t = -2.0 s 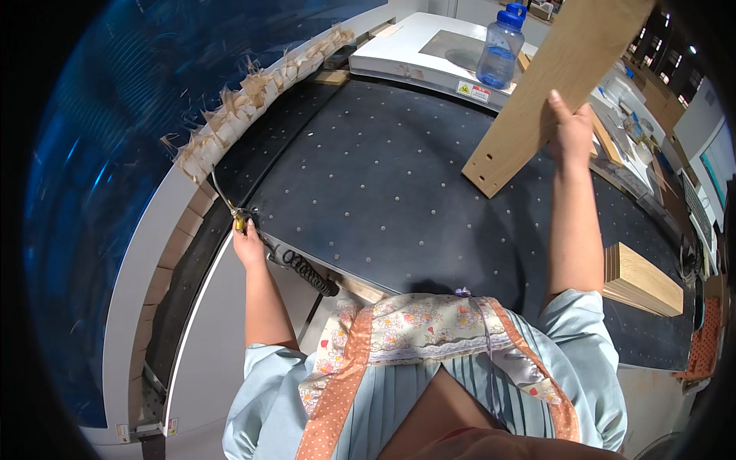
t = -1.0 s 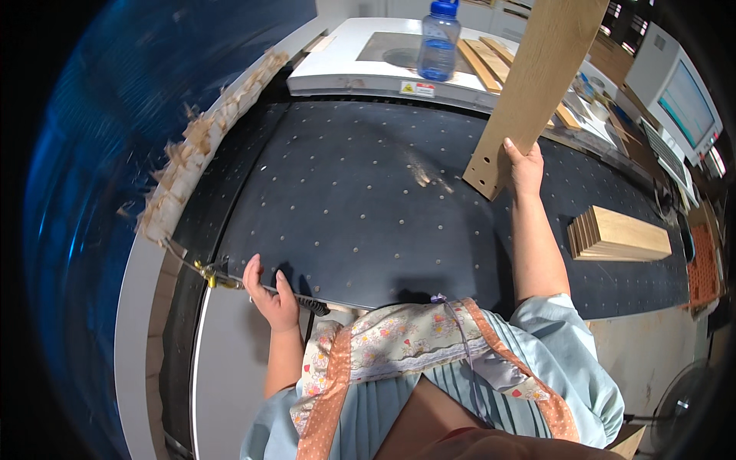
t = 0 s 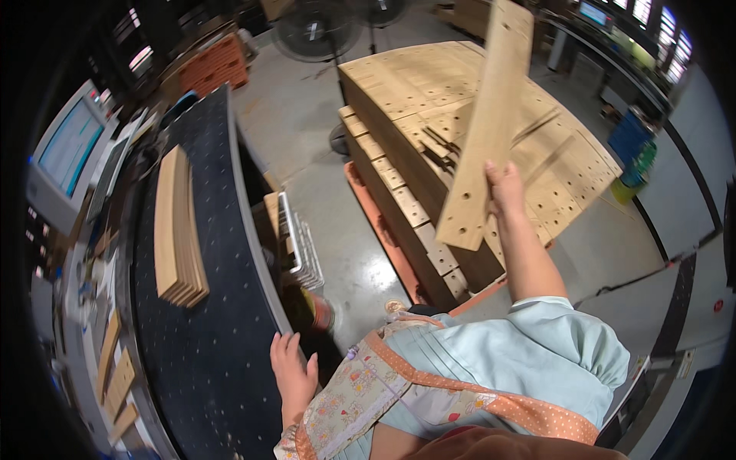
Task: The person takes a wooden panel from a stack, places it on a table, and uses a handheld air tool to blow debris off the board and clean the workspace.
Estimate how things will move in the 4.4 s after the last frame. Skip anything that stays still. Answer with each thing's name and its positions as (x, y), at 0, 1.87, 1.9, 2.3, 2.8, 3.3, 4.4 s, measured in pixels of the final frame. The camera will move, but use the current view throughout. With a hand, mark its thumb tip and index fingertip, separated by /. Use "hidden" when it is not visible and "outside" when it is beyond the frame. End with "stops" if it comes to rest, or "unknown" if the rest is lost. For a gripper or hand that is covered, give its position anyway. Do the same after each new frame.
left hand: (311, 358)/(296, 337) outside outside outside outside outside outside
right hand: (485, 162)/(488, 158) (235, 330)/(220, 330) (237, 332)/(222, 333) (244, 337)/(232, 339) (246, 343)/(234, 345) (244, 341)/(233, 344) (163, 265)/(153, 252)

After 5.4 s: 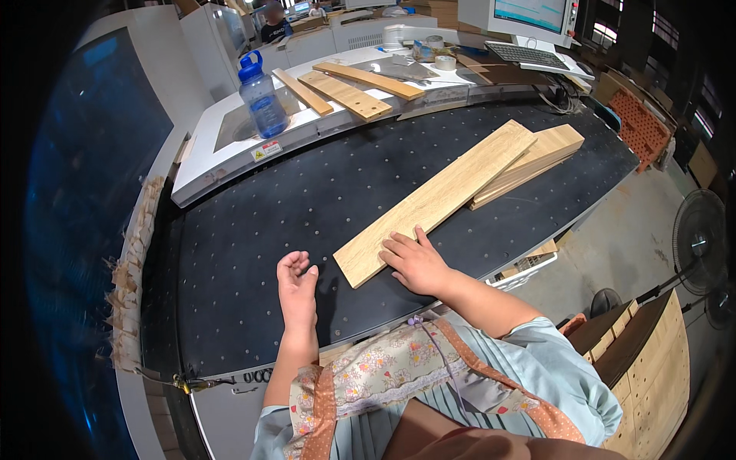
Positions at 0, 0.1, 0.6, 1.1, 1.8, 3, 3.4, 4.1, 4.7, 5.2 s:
plain wooden panel: (443, 198) (441, 199) (409, 211) (342, 275) (313, 256) (282, 269) (286, 272) (309, 287) (314, 284) (322, 279)
left hand: (314, 267)/(298, 251) (334, 272)/(312, 248) (365, 278)/(343, 237) (279, 346)/(264, 309) (257, 303)/(240, 282) (311, 320)/(285, 302) (309, 320)/(284, 303) (306, 332)/(293, 322) (304, 331)/(296, 321) (299, 333)/(294, 322)
right hand: (396, 273)/(383, 254) (393, 276)/(380, 258) (443, 266)/(441, 254) (425, 269)/(421, 256) (342, 264)/(329, 234) (318, 253)/(306, 226) (321, 256)/(306, 231) (340, 279)/(331, 271) (334, 306)/(311, 272) (330, 309)/(308, 276)

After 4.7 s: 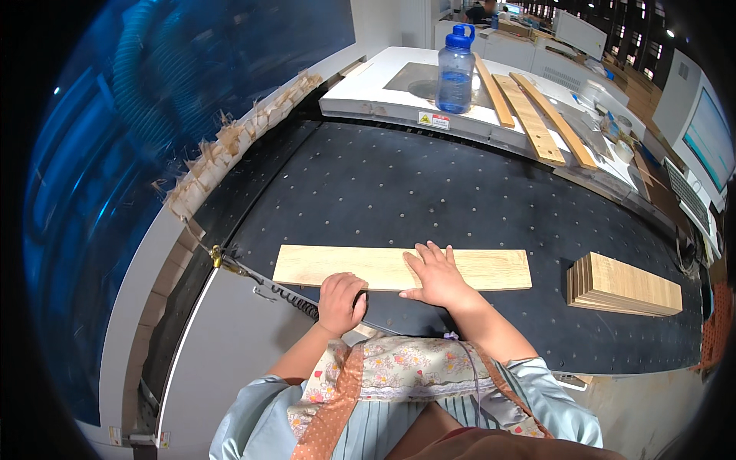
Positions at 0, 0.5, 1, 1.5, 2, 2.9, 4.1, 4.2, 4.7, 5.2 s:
plain wooden panel: (405, 268) (411, 270) (414, 270) (404, 269) (384, 264) (387, 259) (400, 259) stops
left hand: (362, 296)/(363, 284) (356, 295)/(361, 283) (354, 294)/(358, 283) (360, 292)/(362, 283) (348, 292)/(350, 279) (331, 278)/(322, 254) (287, 248)/(270, 239) stops
right hand: (403, 296)/(407, 253) (398, 296)/(402, 255) (398, 295)/(399, 258) (403, 293)/(406, 249) (411, 294)/(413, 254) (389, 284)/(392, 247) (385, 280)/(389, 245) stops

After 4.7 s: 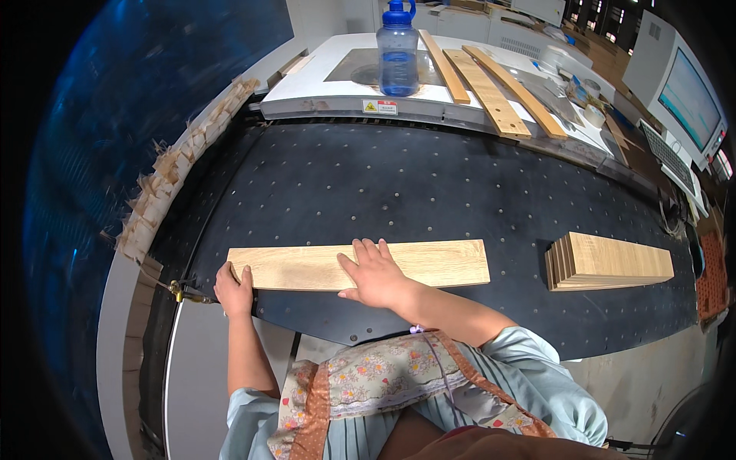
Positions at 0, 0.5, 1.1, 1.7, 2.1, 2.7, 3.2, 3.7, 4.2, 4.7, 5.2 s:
plain wooden panel: (359, 266) (358, 265) (359, 265) (347, 268) (342, 267) (341, 267) (340, 266) (337, 266) (341, 266) (345, 266) (415, 221)
left hand: (244, 269)/(226, 262) (244, 269)/(227, 262) (243, 268)/(226, 263) (249, 270)/(231, 264) (254, 273)/(235, 265) stops

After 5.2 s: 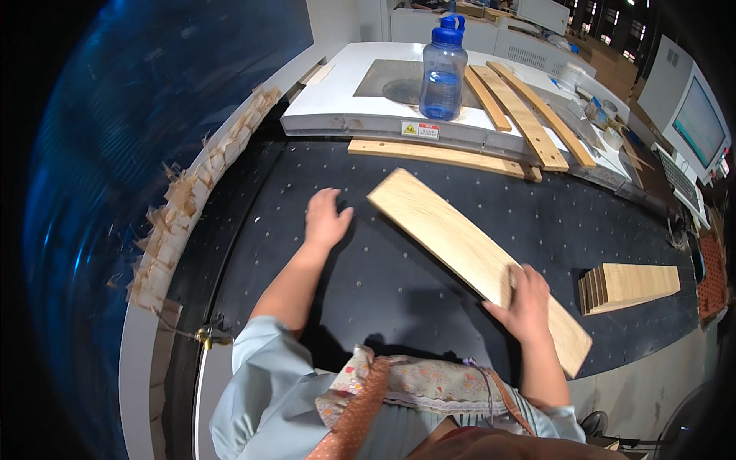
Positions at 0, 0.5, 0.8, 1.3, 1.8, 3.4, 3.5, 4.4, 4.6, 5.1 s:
plain wooden panel: (483, 264) (521, 294) (479, 266) (412, 203) (396, 179) (356, 148) (354, 147) (357, 146) (322, 150) (322, 150)
drilled wooden panel: (447, 156) (441, 155) (412, 191) (364, 292) (368, 290) (411, 289) (411, 289) (411, 289) (411, 289) (389, 283)
left hand: (346, 211)/(336, 190) (394, 163)/(380, 150) (351, 214)/(342, 194) (309, 309)/(283, 288) (301, 309)/(285, 289) (352, 149)/(349, 150) (351, 149)/(347, 150) (350, 157)/(345, 150) (376, 226)/(378, 194) (374, 310)/(387, 272)
right hand: (490, 305)/(514, 267) (516, 361)/(555, 334) (497, 319)/(522, 275) (416, 223)/(416, 191) (461, 251)/(457, 224) (550, 349)/(561, 340) (550, 348)/(561, 338) (539, 342)/(552, 331) (536, 341)/(551, 329) (413, 292)/(411, 257)

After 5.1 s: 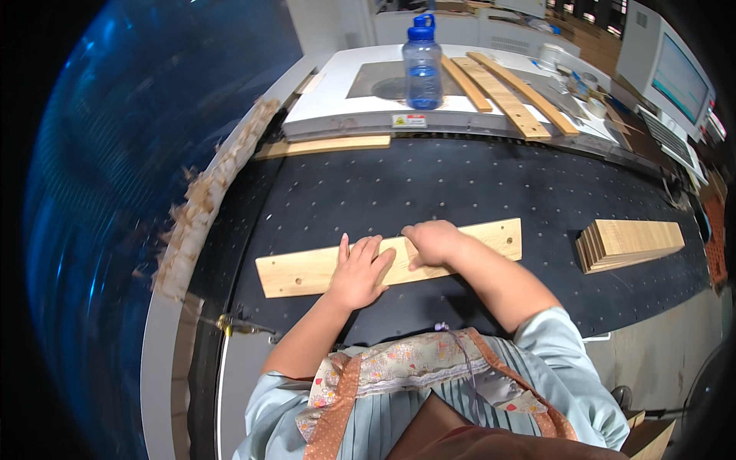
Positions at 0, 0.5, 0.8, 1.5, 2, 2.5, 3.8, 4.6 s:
brass air blow gun: (225, 324) (225, 324) (225, 324) (227, 325) (347, 366) (303, 331) (268, 272) (266, 276)
drilled wooden panel: (393, 260) (381, 187) (383, 184) (421, 126) (410, 158) (381, 202) stops
left hand: (382, 286)/(390, 248) (352, 314)/(333, 295) (252, 333)/(229, 337) (235, 329)/(234, 323) (343, 367)/(330, 365) (306, 343)/(292, 339) (270, 283)/(261, 282) (268, 287)/(261, 288)
right hand: (416, 265)/(411, 234) (401, 188)/(393, 186) (405, 182)/(396, 178) (444, 139)/(448, 128) (429, 169)/(429, 154) (392, 201)/(388, 190) (390, 210)/(386, 188) (390, 210)/(386, 187)

